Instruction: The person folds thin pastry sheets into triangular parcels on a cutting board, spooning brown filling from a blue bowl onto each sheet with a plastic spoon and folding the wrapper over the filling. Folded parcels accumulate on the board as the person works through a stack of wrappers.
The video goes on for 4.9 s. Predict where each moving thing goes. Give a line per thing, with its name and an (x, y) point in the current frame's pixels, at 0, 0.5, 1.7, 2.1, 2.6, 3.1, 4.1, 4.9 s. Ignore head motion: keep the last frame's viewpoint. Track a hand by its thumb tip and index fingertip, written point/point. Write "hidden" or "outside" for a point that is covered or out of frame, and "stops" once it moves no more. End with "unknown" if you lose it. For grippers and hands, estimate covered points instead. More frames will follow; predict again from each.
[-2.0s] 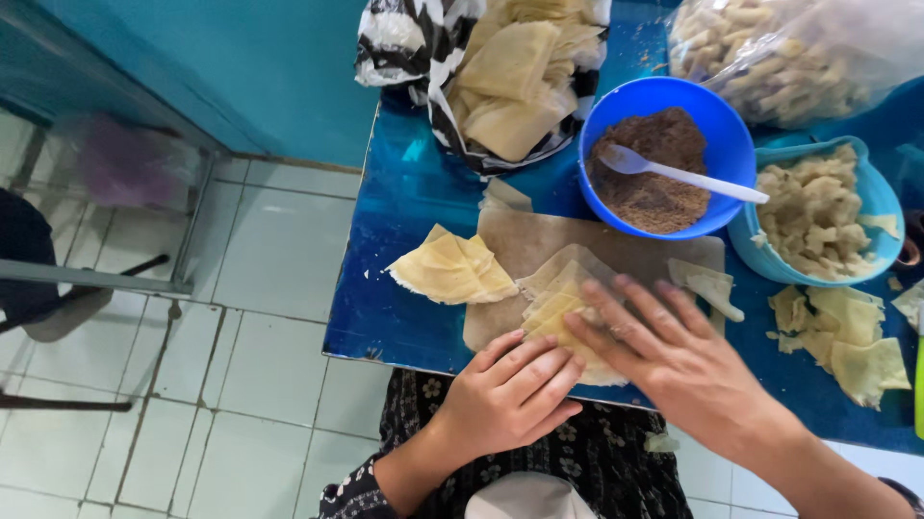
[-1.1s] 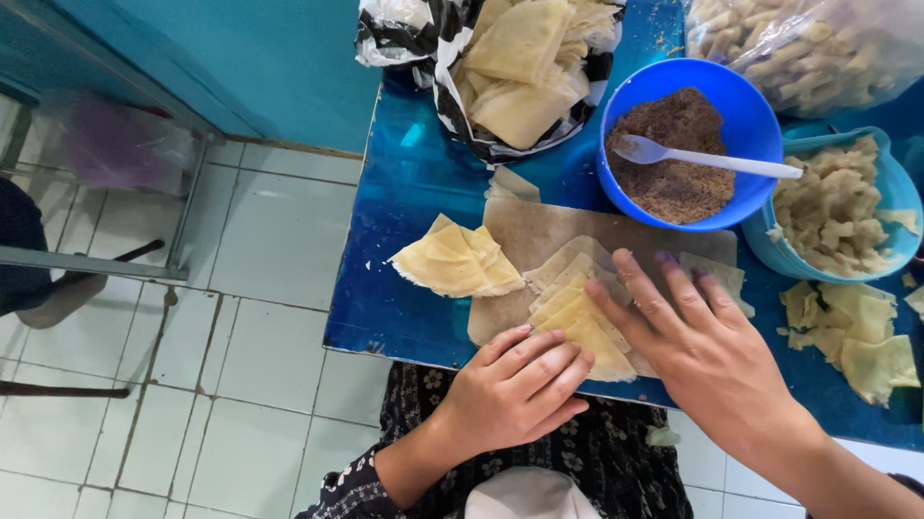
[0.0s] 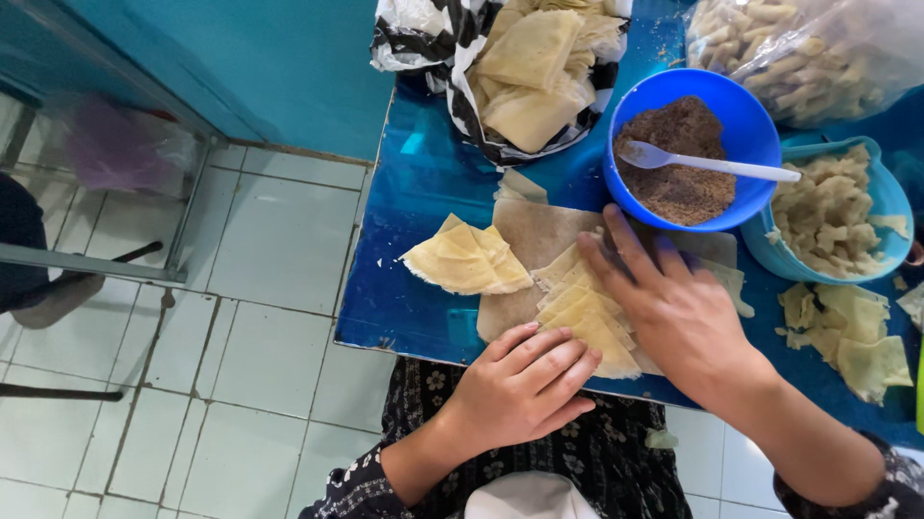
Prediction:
white plastic spoon: (705, 163) (705, 163) (705, 163) (705, 163) (705, 163) (683, 146) (670, 177) (722, 396)
thin triangular pastry sheet: (596, 337) (596, 337) (609, 353) (668, 351) (684, 352) stops
left hand: (590, 401)/(596, 353) (588, 397)/(593, 351) (544, 328)/(549, 315) (586, 361)/(581, 346) (628, 366)/(621, 364) (633, 370)/(642, 353) (636, 374)/(647, 336) (619, 362)/(631, 322)
right hand: (644, 300)/(593, 238) (730, 310)/(708, 241) (660, 381)/(634, 350) (707, 382)/(693, 343) (764, 204)/(791, 174) (700, 147)/(701, 135) (727, 170)/(706, 168) (793, 424)/(780, 406)

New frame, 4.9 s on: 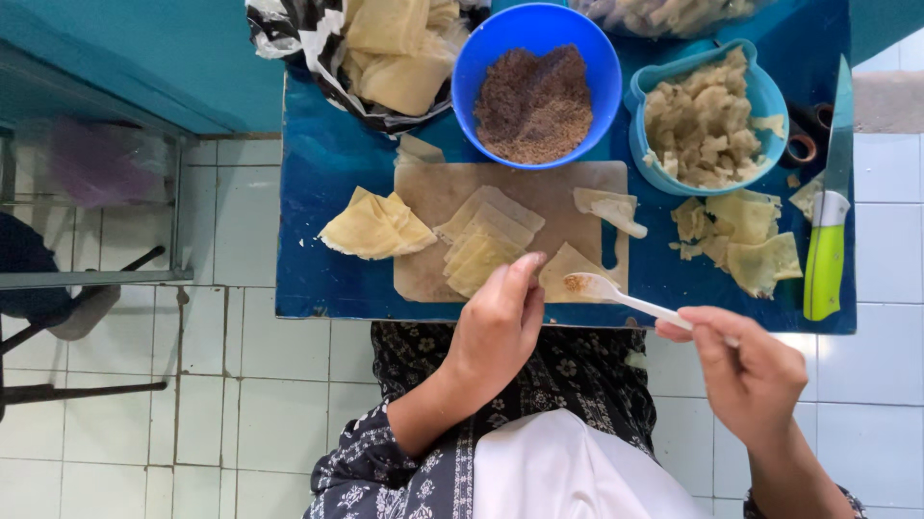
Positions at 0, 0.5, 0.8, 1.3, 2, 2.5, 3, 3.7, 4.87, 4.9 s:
white plastic spoon: (645, 307) (615, 317) (603, 160) (563, 102) stops
left hand: (537, 292)/(539, 255) (553, 293)/(548, 246) (557, 293)/(560, 247) (565, 298)/(561, 292) (563, 306)/(561, 276) (558, 324)/(561, 292) (556, 299)/(556, 287) (552, 298)/(556, 279) (551, 295)/(560, 251) (554, 289)/(561, 247)
right hand: (701, 323)/(691, 308) (658, 365)/(654, 352) (659, 191)/(660, 159) (612, 234)/(631, 224) (593, 297)/(592, 275) (598, 312)/(584, 291) (585, 300)/(585, 287) (584, 289)/(582, 279) (591, 286)/(582, 255) (590, 285)/(582, 251)

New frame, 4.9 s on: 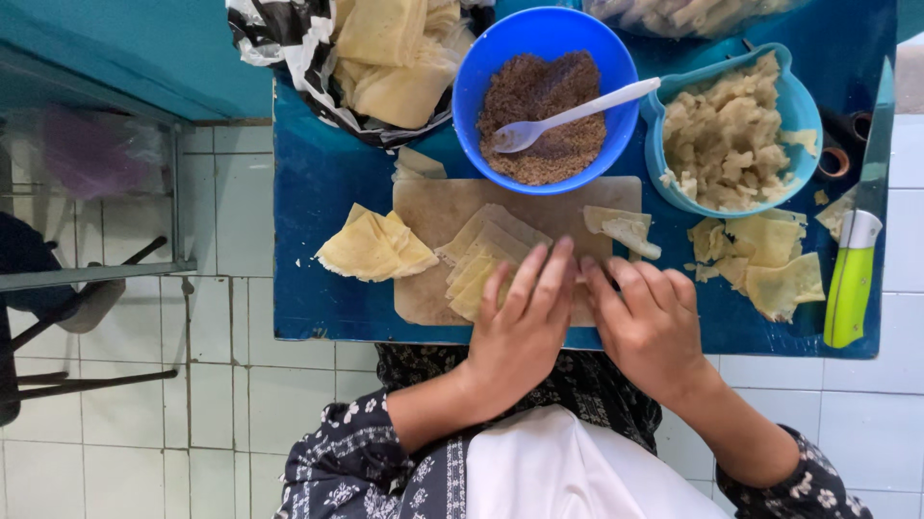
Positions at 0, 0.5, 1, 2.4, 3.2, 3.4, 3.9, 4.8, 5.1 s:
white plastic spoon: (575, 112) (575, 112) (575, 112) (576, 105) (574, 123) (609, 124) (645, 144) (647, 325) (611, 331)
thin triangular pastry sheet: (580, 281) (568, 263) hidden hidden hidden hidden hidden hidden hidden
thin triangular pastry sheet: (476, 291) (476, 291) (476, 291) (476, 291) (476, 291) (476, 291) (476, 291) (476, 291) (569, 303)
left hand: (561, 304)/(568, 260) (513, 280)/(490, 222) (476, 263)/(468, 250) (554, 309)/(553, 305) (551, 311)/(553, 279) (549, 310)/(551, 276) (542, 305)/(546, 268) (540, 305)/(542, 264) (546, 308)/(540, 256)
right hand: (598, 297)/(591, 263) (582, 273)/(577, 252) unknown

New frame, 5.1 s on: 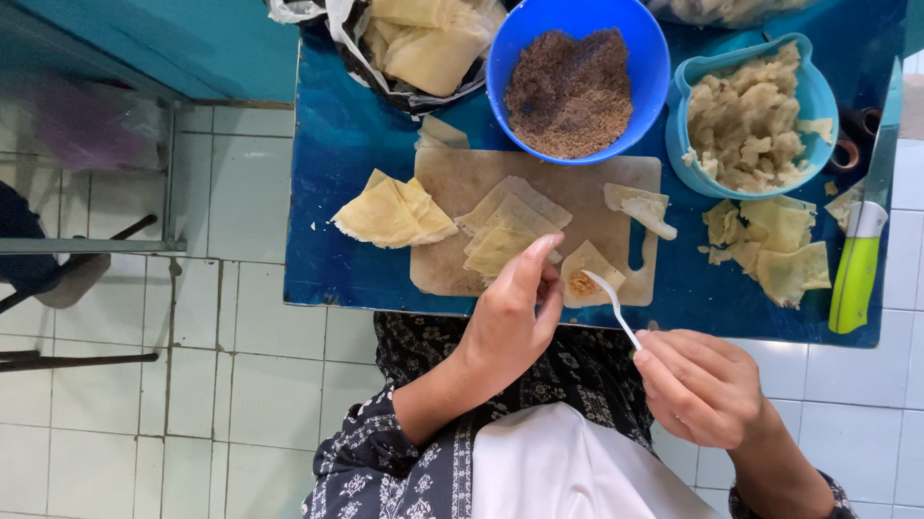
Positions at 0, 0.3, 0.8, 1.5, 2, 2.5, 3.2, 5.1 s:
white plastic spoon: (619, 316) (691, 264) (652, 45) (629, 55) stops
left hand: (557, 289)/(556, 235) (568, 288)/(568, 234) (575, 292)/(573, 281) (577, 300)/(575, 284) (562, 321)/(575, 295) (570, 303)/(570, 290) (574, 295)/(564, 285) (484, 230)/(480, 218)
right hand: (657, 357)/(650, 349) (734, 273)/(735, 263) (703, 23)/(705, 18) (621, 294)/(620, 278) (614, 322)/(604, 296) (599, 298)/(601, 286) (591, 305)/(593, 283) (770, 35)/outside

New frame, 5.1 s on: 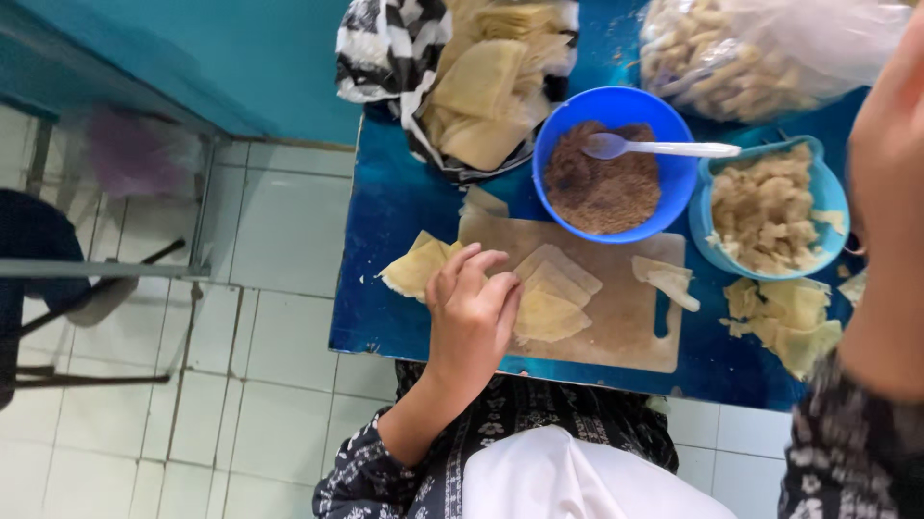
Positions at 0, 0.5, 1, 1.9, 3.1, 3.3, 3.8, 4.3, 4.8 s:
white plastic spoon: (658, 147) (658, 147) (658, 147) (632, 155) (633, 375) (686, 307) (635, 171) stops
thin triangular pastry sheet: (549, 316) (568, 322) (611, 324) (611, 324) (610, 326) (615, 328) (614, 324) (602, 326) (599, 325)
left hand: (516, 290)/(514, 279) (519, 295)/(517, 285) (569, 333)/(560, 323) (588, 336)/(570, 331) (575, 338)/(569, 301) (585, 333)/(587, 302) (593, 339)/(590, 330) (593, 344)/(591, 332) (582, 358)/(593, 332)
right hand: (784, 153)/(796, 108) (626, 357)/(606, 330) (680, 285)/(689, 268) (671, 144)/(655, 148) (647, 425)/(646, 425) (708, 340)/(716, 339) (651, 300)/(669, 291) (631, 341)/(636, 322) (634, 359)/(611, 334)

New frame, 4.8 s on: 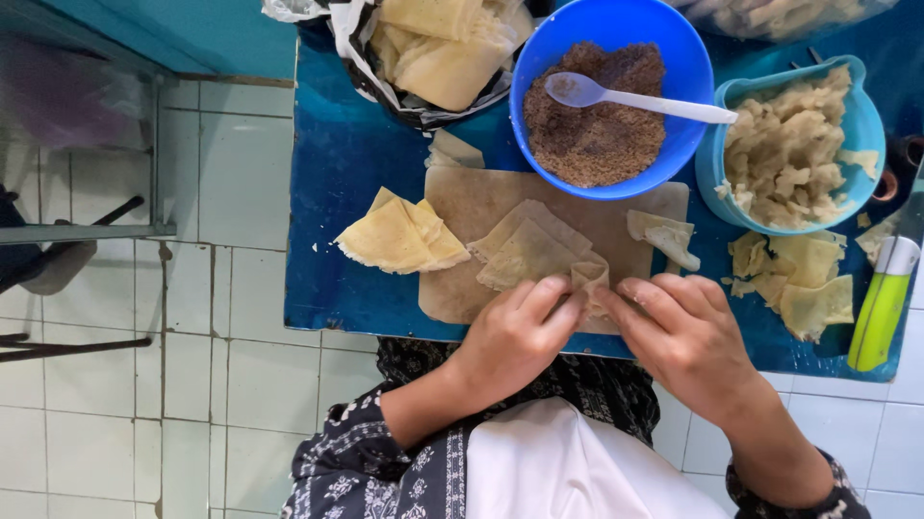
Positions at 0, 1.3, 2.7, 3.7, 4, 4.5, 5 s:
thin triangular pastry sheet: (589, 285) (590, 294) (591, 313) hidden hidden hidden hidden
thin triangular pastry sheet: (524, 255) (524, 255) (524, 255) (524, 255) (533, 253) (589, 284) (599, 278)
left hand: (570, 320)/(583, 292) (576, 303)/(563, 299) (554, 332)/(571, 307) (496, 238)/(495, 225) (502, 235)/(497, 227) (546, 291)/(535, 270) (558, 298)/(561, 294)
right hand: (627, 319)/(603, 294) (591, 319)/(596, 304) (587, 343)/(592, 322) unknown

